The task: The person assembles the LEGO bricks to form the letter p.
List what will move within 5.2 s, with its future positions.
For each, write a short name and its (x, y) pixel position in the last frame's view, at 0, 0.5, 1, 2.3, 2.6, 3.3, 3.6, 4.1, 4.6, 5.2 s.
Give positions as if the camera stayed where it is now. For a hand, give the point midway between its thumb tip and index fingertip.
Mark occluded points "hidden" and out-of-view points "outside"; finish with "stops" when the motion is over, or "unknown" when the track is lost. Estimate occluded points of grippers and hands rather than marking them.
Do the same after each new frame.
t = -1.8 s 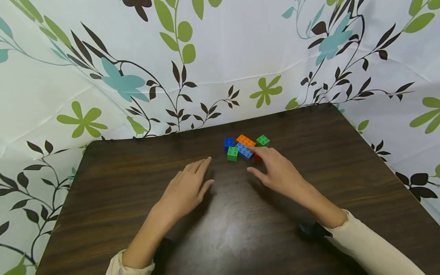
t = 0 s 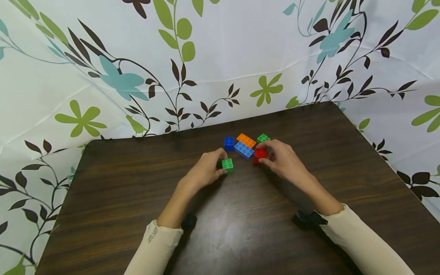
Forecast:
green square brick: (228, 165) (225, 168) (225, 169) (226, 173) stops
red square brick: (260, 155) (253, 157) (244, 157) (224, 160) stops
right hand: (259, 156) (252, 157) (243, 157) (223, 164) (223, 164) (222, 165) (234, 155) (243, 157) (244, 156) (247, 153)

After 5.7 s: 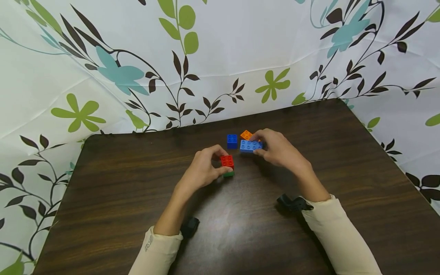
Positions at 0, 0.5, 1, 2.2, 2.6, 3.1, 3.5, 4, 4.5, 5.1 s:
light blue long brick: (251, 146) (252, 143) (250, 141) (235, 153) (232, 157) stops
right hand: (252, 147) (254, 143) (253, 142) (236, 154) (234, 158) stops

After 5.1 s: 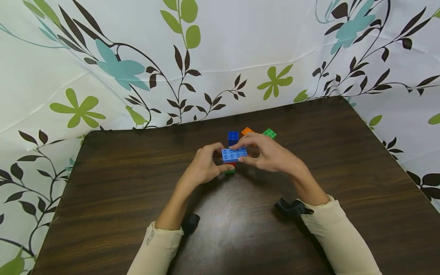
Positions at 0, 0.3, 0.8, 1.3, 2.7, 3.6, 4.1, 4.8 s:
right hand: (235, 157) (236, 156) (236, 157) (237, 157) (268, 136) (269, 136) stops

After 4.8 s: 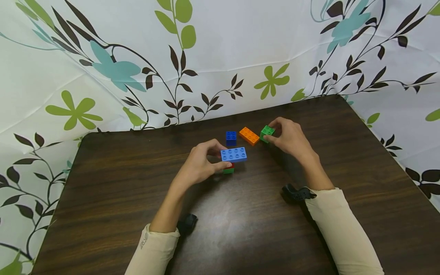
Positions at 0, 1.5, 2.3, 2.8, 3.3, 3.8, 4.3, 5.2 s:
green square brick: (267, 133) (259, 129) (250, 132) (243, 135) (233, 144) (228, 148) stops
right hand: (267, 133) (260, 129) (250, 132) (242, 136) (231, 144) (225, 149) (225, 151) (235, 138)

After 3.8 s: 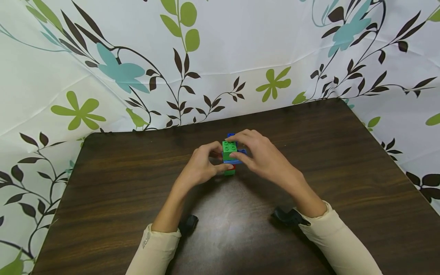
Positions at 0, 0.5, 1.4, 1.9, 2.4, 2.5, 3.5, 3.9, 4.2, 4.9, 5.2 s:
dark blue square brick: (230, 136) (230, 136) (230, 136) (230, 136) (235, 143) (239, 146) (244, 142) (245, 139) (246, 138) (249, 137) (251, 138)
left hand: (227, 164) (227, 164) (228, 164) (227, 165) (227, 165) (227, 165) (231, 154) stops
right hand: (227, 150) (227, 152) (237, 140) (240, 140) (238, 148) (239, 149) (242, 143) (244, 140) (245, 139) (249, 136) (251, 137)

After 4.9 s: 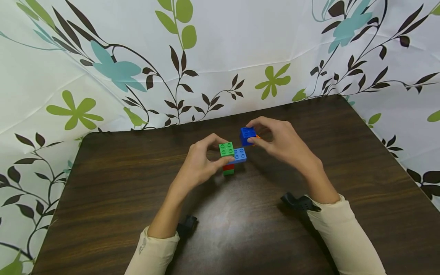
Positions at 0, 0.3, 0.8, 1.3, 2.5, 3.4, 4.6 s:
dark blue square brick: (248, 136) (250, 137) (249, 143) (247, 147) stops
right hand: (248, 135) (250, 136) (250, 143) (248, 147) (252, 147) (254, 141) (259, 145)

